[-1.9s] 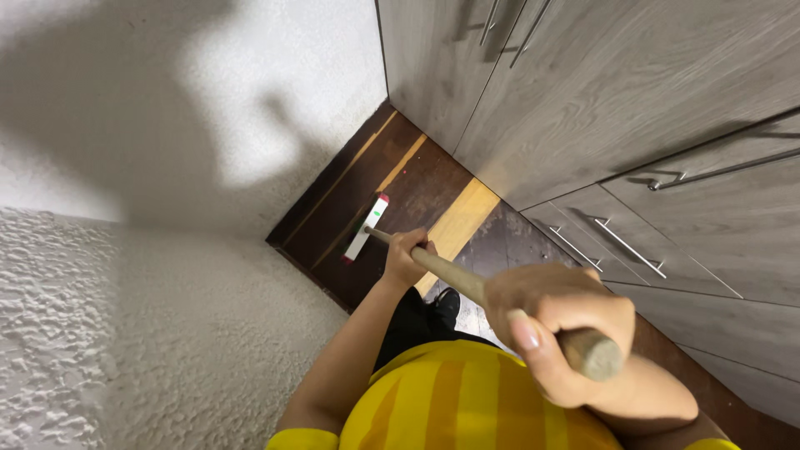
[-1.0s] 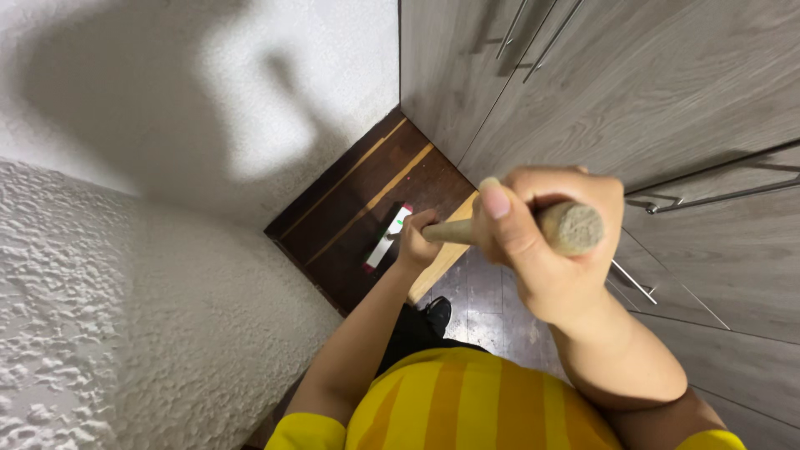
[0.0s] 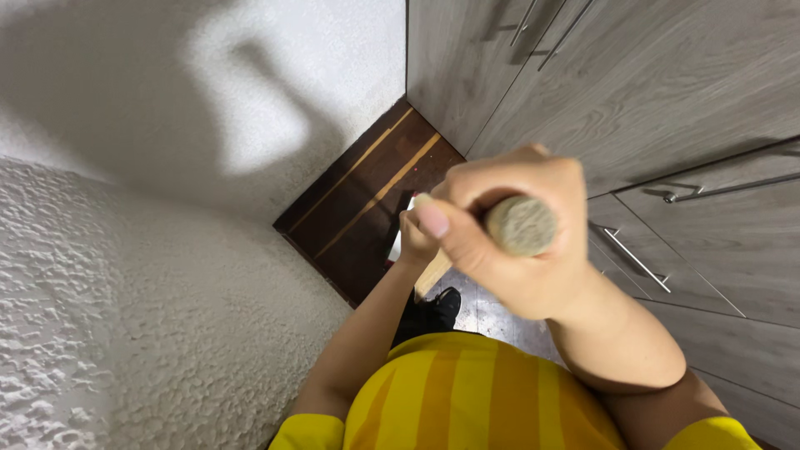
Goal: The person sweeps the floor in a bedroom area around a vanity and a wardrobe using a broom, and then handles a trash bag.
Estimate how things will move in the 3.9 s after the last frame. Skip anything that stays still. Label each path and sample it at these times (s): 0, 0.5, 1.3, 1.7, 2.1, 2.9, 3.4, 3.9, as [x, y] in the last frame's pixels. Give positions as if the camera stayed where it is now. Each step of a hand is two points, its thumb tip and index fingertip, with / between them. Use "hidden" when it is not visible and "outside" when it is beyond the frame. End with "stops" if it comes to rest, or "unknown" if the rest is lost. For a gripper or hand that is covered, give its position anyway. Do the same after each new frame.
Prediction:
broom with wooden handle: [506, 222] [425, 221] [469, 195] [487, 187] [480, 183] [490, 167] [495, 175] [510, 189]
left hand: [453, 214]/[444, 212] [439, 209]/[432, 212] [479, 199]/[477, 196] [482, 204]/[484, 201] [496, 194]/[488, 196] [484, 172]/[476, 185] [487, 178]/[490, 178] [502, 190]/[501, 197]
right hand: [422, 212]/[469, 258] [427, 179]/[482, 231] [511, 96]/[510, 156] [587, 52]/[588, 116] [532, 117]/[535, 155] [551, 57]/[557, 116] [571, 48]/[572, 112] [593, 70]/[586, 131]

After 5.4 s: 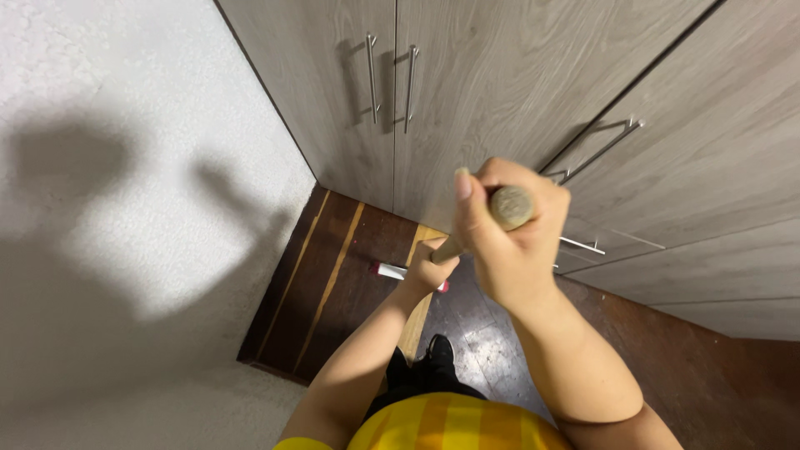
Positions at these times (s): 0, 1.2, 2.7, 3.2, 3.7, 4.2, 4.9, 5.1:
broom with wooden handle: [444, 252] [406, 329] [403, 424] outside outside outside [480, 438] [482, 425]
left hand: [458, 252]/[452, 259] [407, 288]/[401, 304] [374, 365]/[386, 365] outside/[440, 437] outside/[424, 423] [423, 367]/[421, 386] [459, 357]/[452, 380] [468, 352]/[458, 370]
right hand: [460, 178]/[472, 218] [427, 359]/[469, 379] outside outside outside outside outside outside

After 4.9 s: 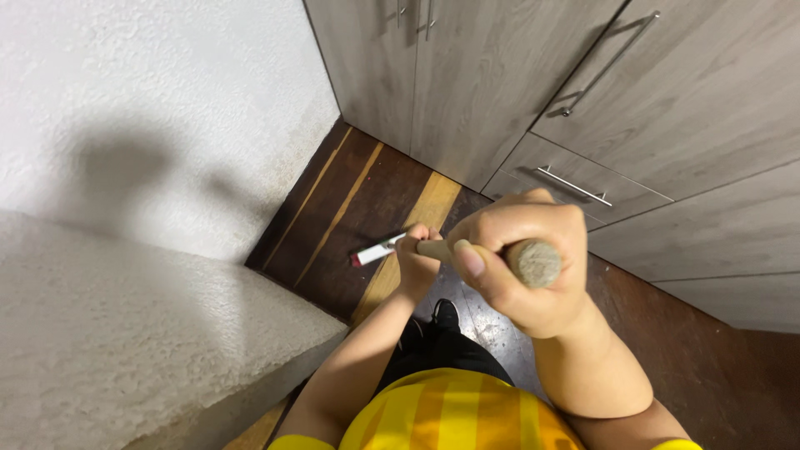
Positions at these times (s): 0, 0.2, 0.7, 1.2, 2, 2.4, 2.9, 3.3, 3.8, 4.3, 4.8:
broom with wooden handle: [431, 249] [436, 243] [496, 239] [530, 226] [578, 189] [578, 168] [650, 170] [680, 179] [692, 177] [736, 195] [731, 214]
left hand: [436, 229]/[426, 249] [445, 227]/[434, 242] [496, 229]/[479, 245] [521, 232]/[504, 239] [554, 209]/[535, 213] [545, 173]/[530, 184] [601, 184]/[587, 188] [624, 202]/[610, 202] [644, 205]/[627, 204] [670, 225]/[653, 223] [661, 246]/[649, 245]
right hand: [462, 248]/[485, 275] [458, 247]/[480, 274] [572, 206]/[584, 250] [631, 156]/[640, 203] [730, 101]/[730, 150] [700, 113]/[716, 155] outside outside outside outside outside

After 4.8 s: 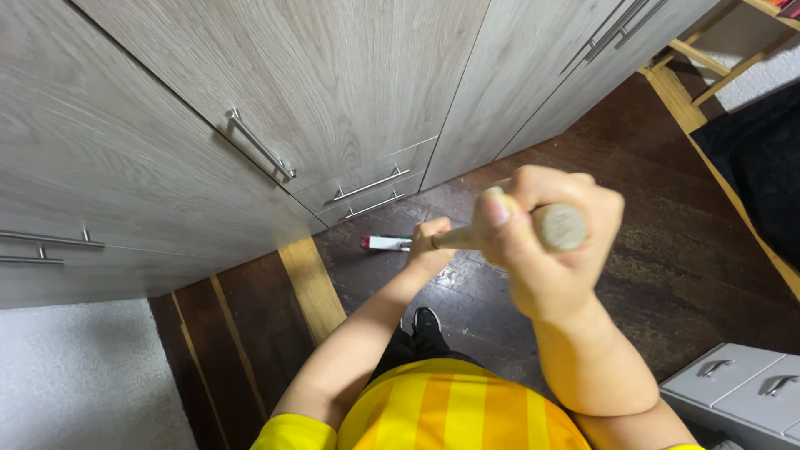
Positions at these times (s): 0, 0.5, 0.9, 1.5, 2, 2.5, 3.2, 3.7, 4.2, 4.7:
broom with wooden handle: [450, 239] [459, 225] [482, 238] [504, 233] [504, 227] [517, 231] [589, 172] [655, 170] [658, 165] [694, 147]
left hand: [452, 231]/[444, 239] [462, 216]/[448, 224] [477, 237]/[468, 243] [497, 228]/[481, 233] [500, 224]/[484, 231] [507, 236]/[492, 239] [557, 177]/[541, 187] [597, 190]/[584, 195] [608, 190]/[592, 193] [637, 180]/[621, 184]
right hand: [493, 192]/[516, 242] [510, 203]/[529, 250] [580, 179]/[595, 236] [590, 197]/[592, 249] [590, 202]/[588, 256] [647, 190]/[640, 254] [735, 115]/[737, 165] outside outside outside

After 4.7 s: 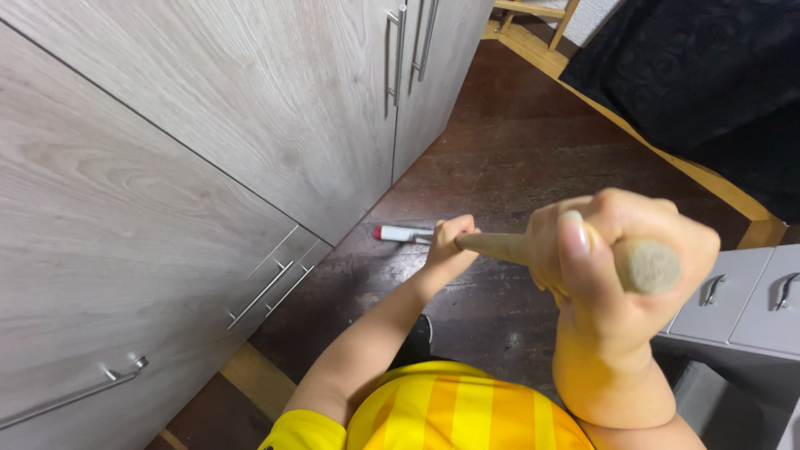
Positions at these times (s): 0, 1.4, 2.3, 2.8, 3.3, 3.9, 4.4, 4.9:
broom with wooden handle: [478, 243] [393, 246] [401, 292] [434, 282] [459, 298] [447, 352] [457, 395] [483, 439]
left hand: [480, 232]/[467, 241] [429, 229]/[421, 224] [422, 261]/[412, 273] [431, 250]/[419, 266] [450, 266]/[437, 281] [459, 316]/[446, 319] [459, 329]/[446, 338] [477, 370]/[465, 376]
right hand: [568, 216]/[584, 277] [378, 236]/[410, 266] [406, 317]/[441, 345] [480, 303]/[517, 338] [547, 309]/[578, 366] [499, 420]/outside outside outside

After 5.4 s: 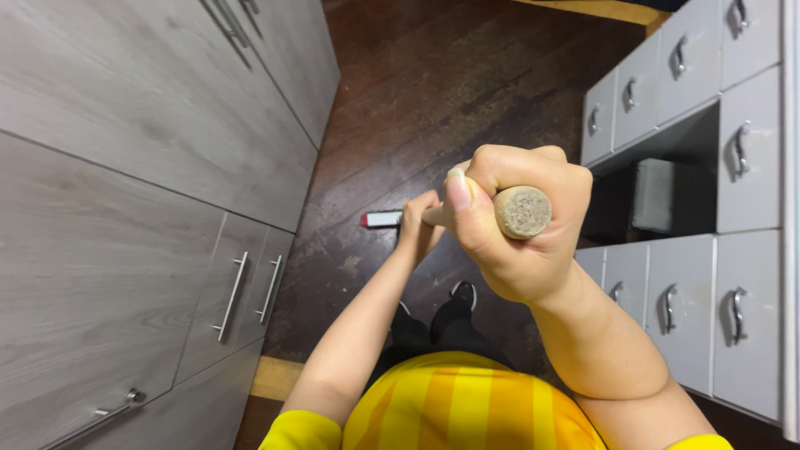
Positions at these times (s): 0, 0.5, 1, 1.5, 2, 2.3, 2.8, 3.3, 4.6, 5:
broom with wooden handle: [435, 216] [483, 187] [515, 194] [542, 163] [553, 183] [579, 194] [599, 183] [662, 170] [701, 194] [731, 205]
left hand: [448, 206]/[435, 217] [472, 185]/[462, 195] [497, 205]/[485, 209] [523, 162]/[508, 173] [532, 191]/[519, 194] [540, 205]/[531, 209] [555, 192]/[547, 195] [591, 190]/[581, 191] [632, 220]/[628, 215] [648, 235]/[644, 229]
right hand: [452, 178]/[481, 222] [574, 126]/[593, 186] [630, 100]/[639, 150] [652, 101]/[659, 149] [685, 102]/[677, 157] [775, 88]/[762, 148] [798, 92]/[779, 160] outside outside outside

